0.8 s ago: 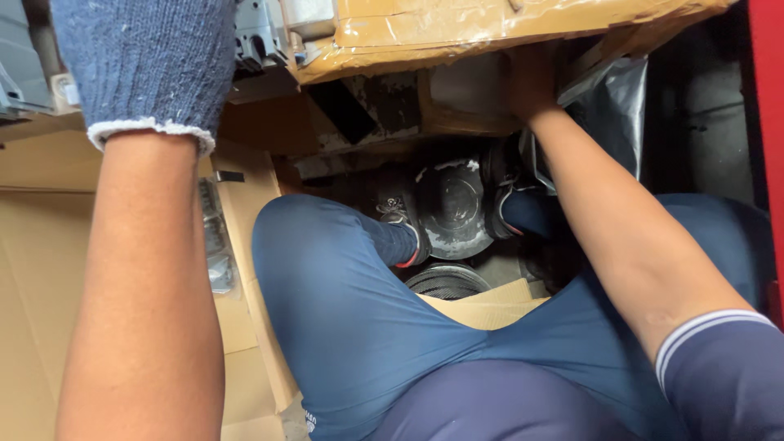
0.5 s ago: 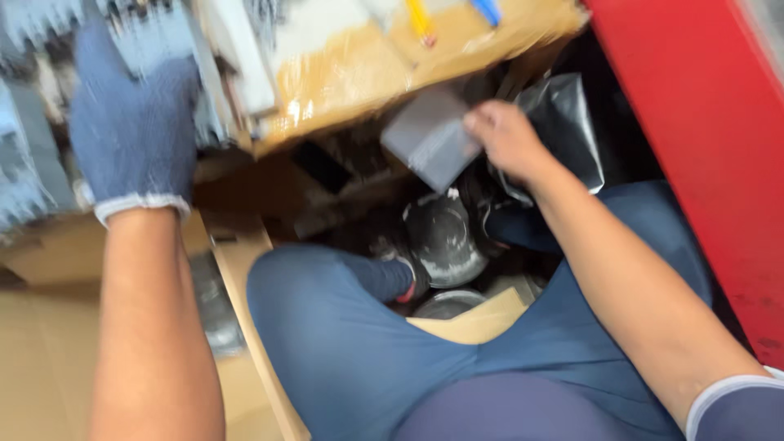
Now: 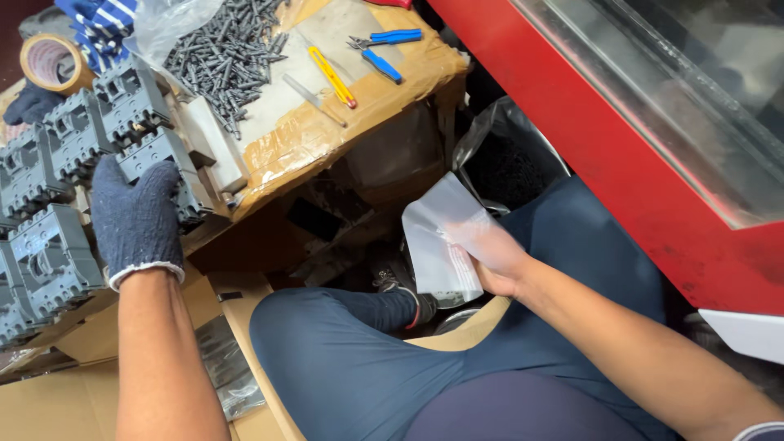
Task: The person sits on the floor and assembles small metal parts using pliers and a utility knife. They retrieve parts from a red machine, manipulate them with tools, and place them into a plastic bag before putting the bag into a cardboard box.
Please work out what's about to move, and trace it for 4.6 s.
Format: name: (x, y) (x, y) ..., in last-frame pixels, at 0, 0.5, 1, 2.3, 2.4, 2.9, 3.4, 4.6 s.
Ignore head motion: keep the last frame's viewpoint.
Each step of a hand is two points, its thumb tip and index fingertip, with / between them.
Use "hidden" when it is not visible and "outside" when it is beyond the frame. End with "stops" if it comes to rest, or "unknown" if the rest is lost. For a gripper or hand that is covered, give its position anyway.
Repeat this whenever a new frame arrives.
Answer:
clear plastic bag: (451, 239) (438, 234) (436, 251) (442, 255) (443, 255) (457, 222) (441, 206) (424, 247)
gray plastic breaker housing: (162, 178) (277, 273) (373, 270) (391, 255) (392, 255) (427, 292) (425, 281) (438, 257)
left hand: (167, 168)/(118, 155) (254, 265)/(278, 213) (356, 278)/(369, 228) (368, 264)/(383, 235) (369, 264)/(383, 235) (405, 302)/(426, 264) (401, 287)/(417, 243) (408, 264)/(410, 232)
right hand: (449, 226)/(438, 231) (439, 225)/(436, 227) (436, 237)/(435, 246) (435, 234)/(432, 235) (438, 227)/(443, 236) (470, 188)/(460, 211) (463, 202)/(447, 209) (437, 235)/(452, 244)

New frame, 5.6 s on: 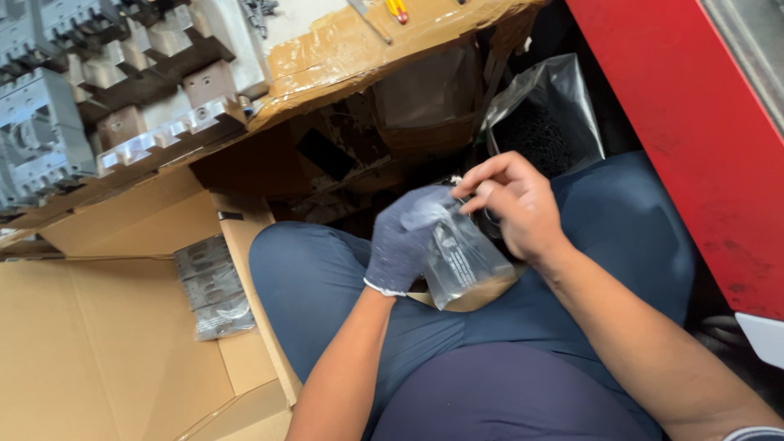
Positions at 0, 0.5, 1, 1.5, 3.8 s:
clear plastic bag: (461, 255) (469, 212) (454, 175) (228, 301) (220, 330)
gray plastic breaker housing: (456, 251) (465, 213) (454, 175) (228, 301) (220, 330)
left hand: (440, 215)/(443, 199) (431, 190)/(430, 171) (453, 207)/(445, 176) (194, 315)/(181, 325) (479, 266)/(480, 253)
right hand: (477, 195)/(472, 187) (478, 203)/(444, 226) (444, 221)/(445, 181) (464, 190)/(458, 172) outside

